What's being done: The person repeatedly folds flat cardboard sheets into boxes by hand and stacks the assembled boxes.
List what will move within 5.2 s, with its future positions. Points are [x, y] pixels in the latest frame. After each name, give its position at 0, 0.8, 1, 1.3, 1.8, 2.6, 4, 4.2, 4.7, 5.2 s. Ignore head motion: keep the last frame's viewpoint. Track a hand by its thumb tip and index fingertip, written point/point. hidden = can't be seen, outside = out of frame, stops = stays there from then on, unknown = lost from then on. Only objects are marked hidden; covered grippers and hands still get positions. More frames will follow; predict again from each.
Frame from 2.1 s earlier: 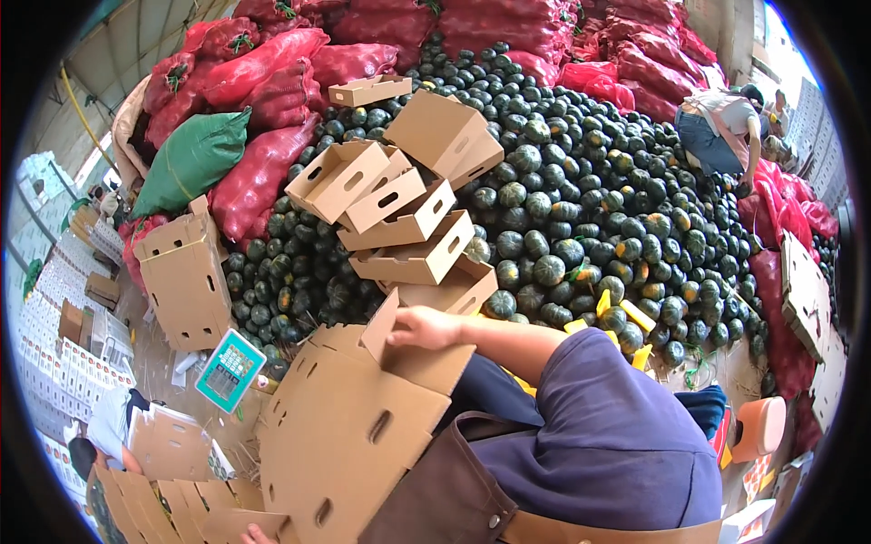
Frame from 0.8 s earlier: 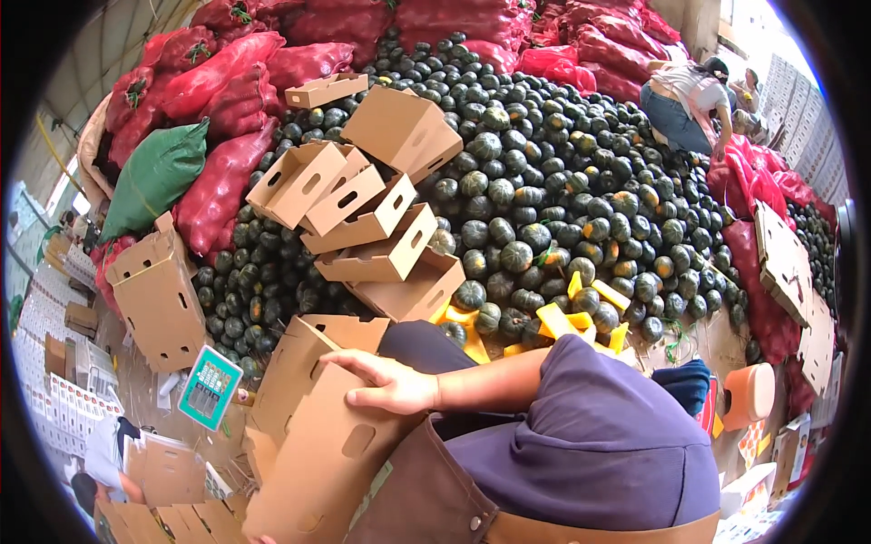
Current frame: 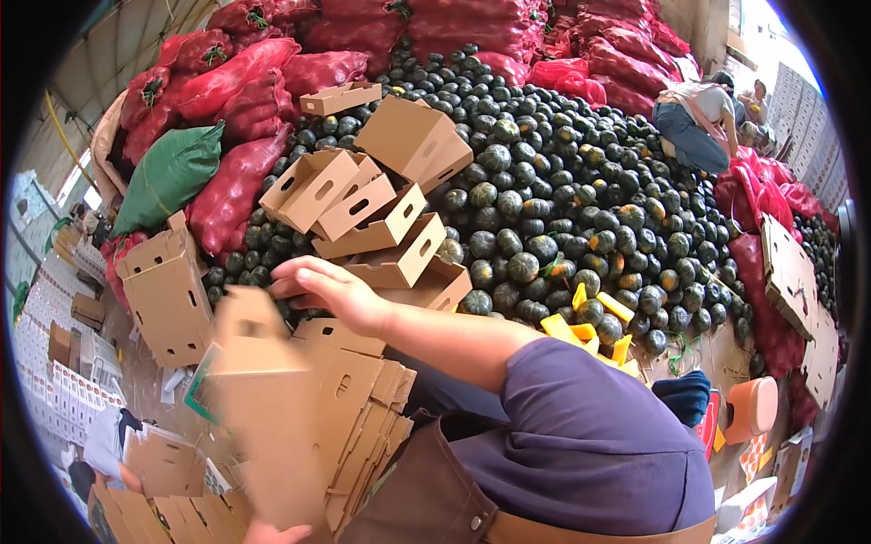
brown cardboard box: [265, 415] [343, 460] [340, 448] [335, 443] [330, 437] [326, 428] [334, 132] stops
brown cardboard box: hidden hidden hidden hidden hidden hidden [314, 420] [306, 424] [318, 434] [324, 402]
left hand: [308, 520]/[302, 515] [263, 515]/[262, 509] [289, 533]/[281, 534] [270, 521]/[276, 505] outside/[306, 532] [354, 529]/[336, 504] [323, 530]/[289, 514] [323, 522]/[290, 507] [260, 538]/[267, 527] [222, 508]/[216, 501]
right hand: [301, 272]/[278, 275] [303, 370]/[328, 361] [392, 420]/[387, 410] [416, 422]/[379, 434] [425, 441]/[385, 445] [416, 453]/[410, 434] [375, 354]/[374, 318] [369, 365]/[351, 335] [352, 285]/[350, 287] [370, 325]/[369, 295]

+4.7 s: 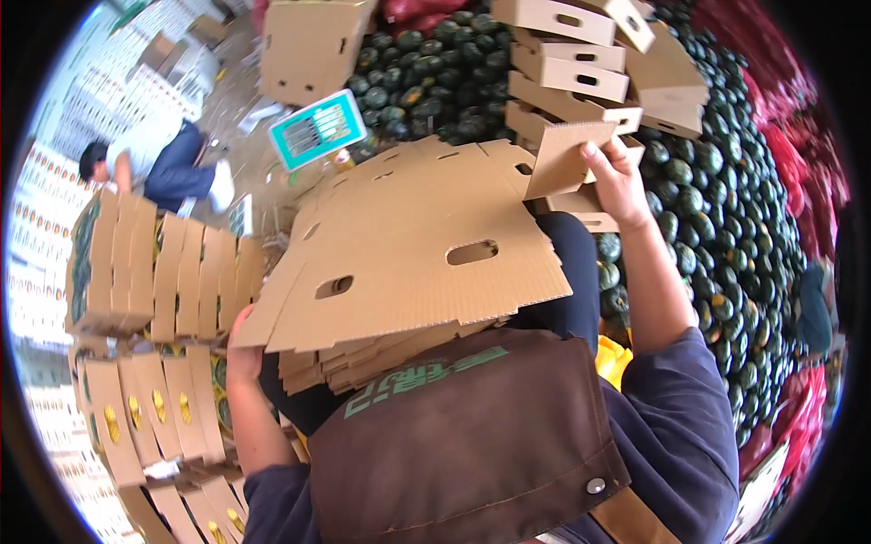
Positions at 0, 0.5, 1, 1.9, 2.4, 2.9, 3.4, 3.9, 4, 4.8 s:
brown cardboard box: [408, 252] [490, 238] [478, 249] [445, 263] [418, 69] [444, 194] [448, 261] [442, 264] [430, 265] [485, 229]
left hand: [245, 317]/[259, 308] [230, 270]/[228, 258] [319, 328]/[313, 307] [335, 347]/[337, 337] [308, 282]/[297, 269] [234, 219]/[225, 203] [296, 345]/[300, 315] [349, 348]/[343, 316] [364, 368]/[361, 333] [340, 309]/[341, 274]
right hand: [578, 142]/[568, 141] [570, 192]/[581, 164] [503, 320]/[497, 297] [412, 309]/[413, 298] [540, 132]/[474, 118] [528, 144]/[521, 148] [512, 307]/[493, 283] [490, 315]/[487, 281] [500, 331]/[497, 306] [504, 302]/[495, 295]

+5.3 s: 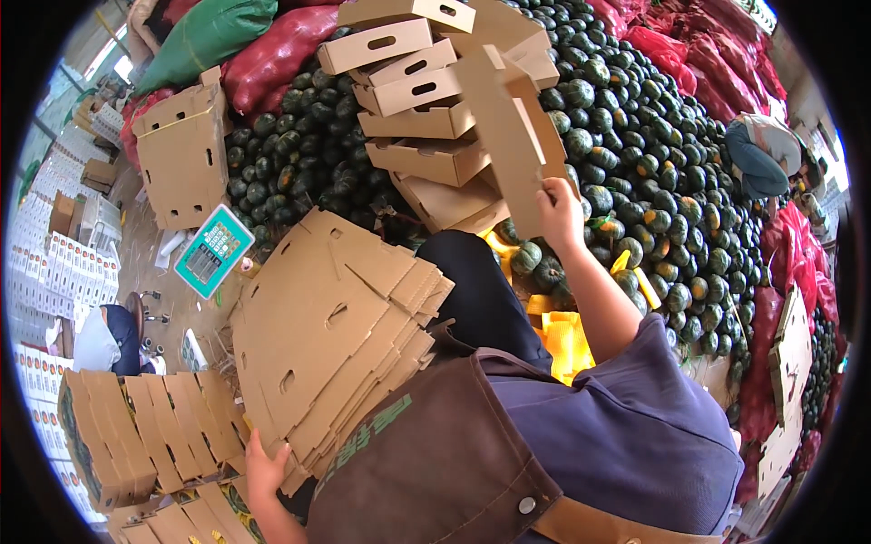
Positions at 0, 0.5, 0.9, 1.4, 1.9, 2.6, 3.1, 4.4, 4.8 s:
brown cardboard box: [514, 136] [541, 161] [511, 214] stops
brown cardboard box: [324, 320] [324, 320] [324, 320] [301, 329] [310, 363] [314, 353] [307, 334] [199, 301] [211, 182]
left hand: [287, 450]/[253, 429] [288, 465]/[252, 440] [281, 451]/[245, 434] [259, 433]/[236, 421] [190, 466]/[196, 449] [235, 461]/[258, 441] [293, 416]/[273, 400] [277, 449]/[239, 393] [181, 429]/[184, 410]
right hand: [541, 192]/[546, 185] [538, 206]/[547, 198] [413, 285]/[396, 245] [377, 254]/[374, 236] [380, 195]/[381, 174] [380, 330]/[357, 292] [360, 283]/[337, 254] [337, 232]/[306, 264] [353, 159]/[330, 180]

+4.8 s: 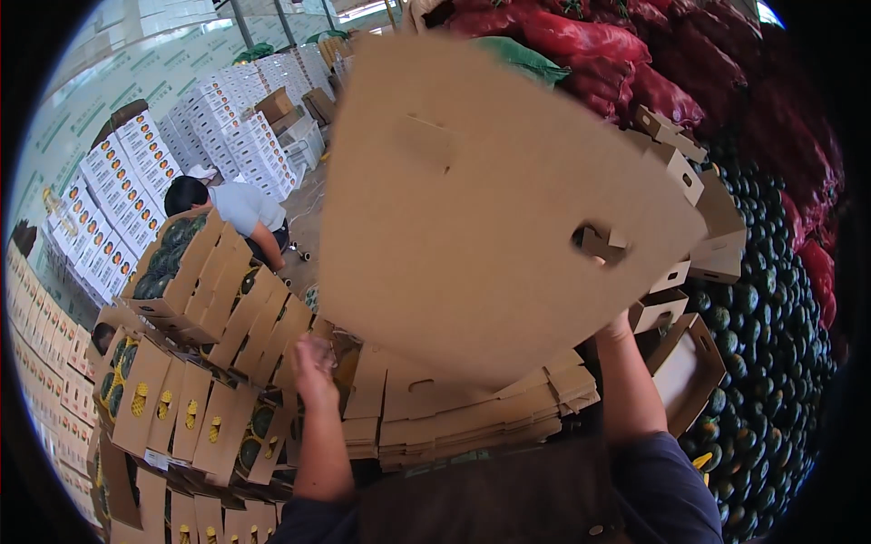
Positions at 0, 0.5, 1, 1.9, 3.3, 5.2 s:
brown cardboard box: [490, 211] [463, 388] [470, 375] [687, 311] [658, 367] [658, 367]
brown cardboard box: hidden [437, 304] [437, 304] [437, 304] [467, 406] [450, 293]
left hand: [297, 344]/[309, 335] [381, 451]/[388, 434] [389, 394]/[387, 374] [387, 451]/[380, 407] [347, 393]/[340, 384] [369, 385]/[371, 373]
right hand: [605, 271]/[581, 274] [572, 412]/[557, 391] [553, 390]/[545, 358] [647, 352]/[659, 347] [577, 335]/[575, 317] [572, 263]/[532, 264]

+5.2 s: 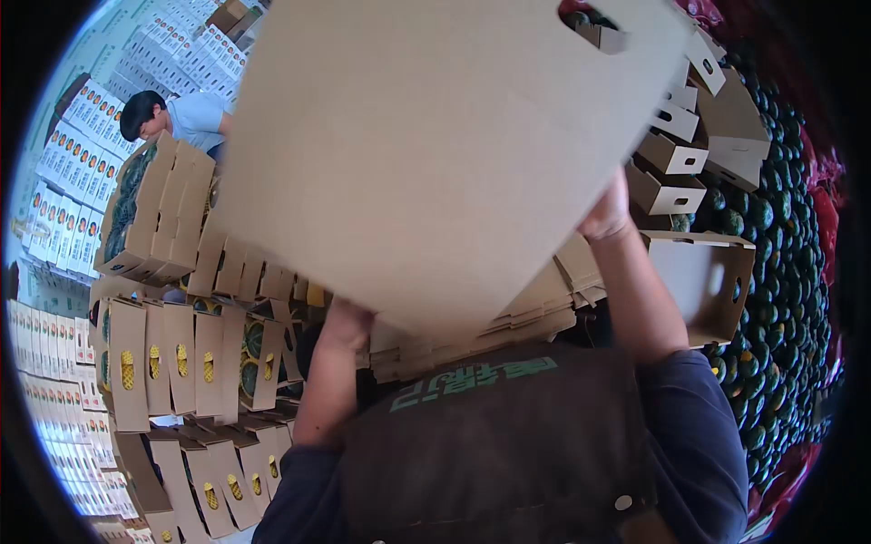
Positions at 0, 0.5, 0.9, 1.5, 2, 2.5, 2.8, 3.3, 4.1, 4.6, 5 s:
brown cardboard box: [442, 156] [459, 279] [457, 274] [490, 279] [735, 244] [713, 244] stops
brown cardboard box: hidden hidden hidden hidden [463, 242] [463, 242] [463, 242] [474, 281] [453, 281] [466, 266] [445, 195]
left hand: [354, 280]/[357, 264] [364, 345]/[378, 316] [343, 321]/[339, 282] [423, 381]/[428, 361] [383, 340]/[376, 298] [357, 330]/[331, 295] [355, 327]/[329, 285] [239, 311]/[235, 301] [313, 313]/[327, 289] [433, 371]/[431, 351] [399, 341]/[408, 299]
right hand: [598, 130]/[547, 126] [570, 288]/[565, 269] [593, 276]/[586, 235] [533, 349]/[533, 340] [679, 268]/[687, 263] [589, 212]/[589, 181] [560, 263]/[567, 228] [677, 171]/[670, 155] [594, 275]/[586, 246] [531, 349]/[529, 328] [616, 129]/[587, 119]

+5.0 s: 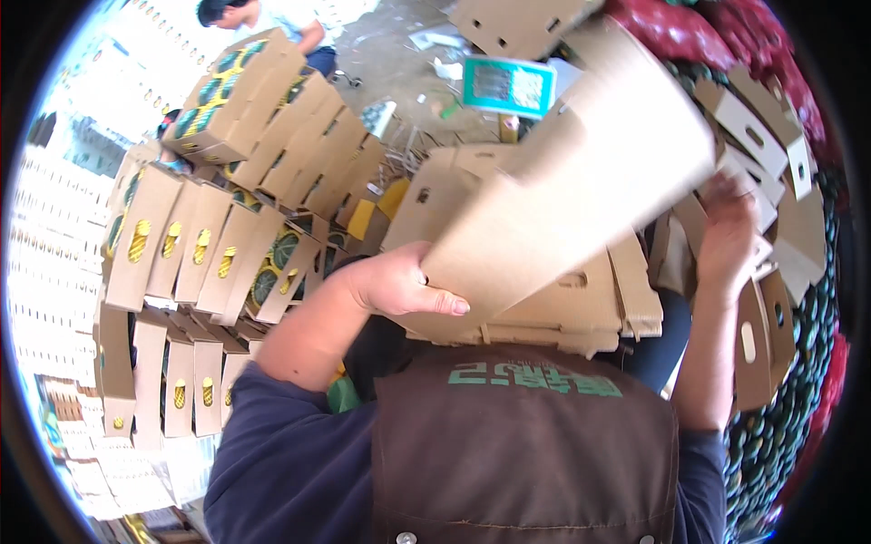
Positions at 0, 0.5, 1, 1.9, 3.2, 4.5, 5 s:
brown cardboard box: [565, 184] [613, 74] [528, 274] [530, 265] [756, 270] stops
brown cardboard box: [551, 292] [551, 292] [551, 292] [551, 292] [540, 239] [550, 266] [541, 251]
left hand: [466, 309]/[489, 270] [366, 179]/[373, 170] [417, 319]/[427, 298] [486, 350]/[479, 323] [387, 259]/[378, 216] [400, 245]/[397, 206] [440, 333]/[450, 332]
right hand: [726, 198]/[706, 176] [720, 188]/[690, 160] [649, 337]/[653, 325] [578, 355]/[574, 340] [642, 325]/[647, 280] [629, 266]/[648, 233] [533, 342]/[530, 323]

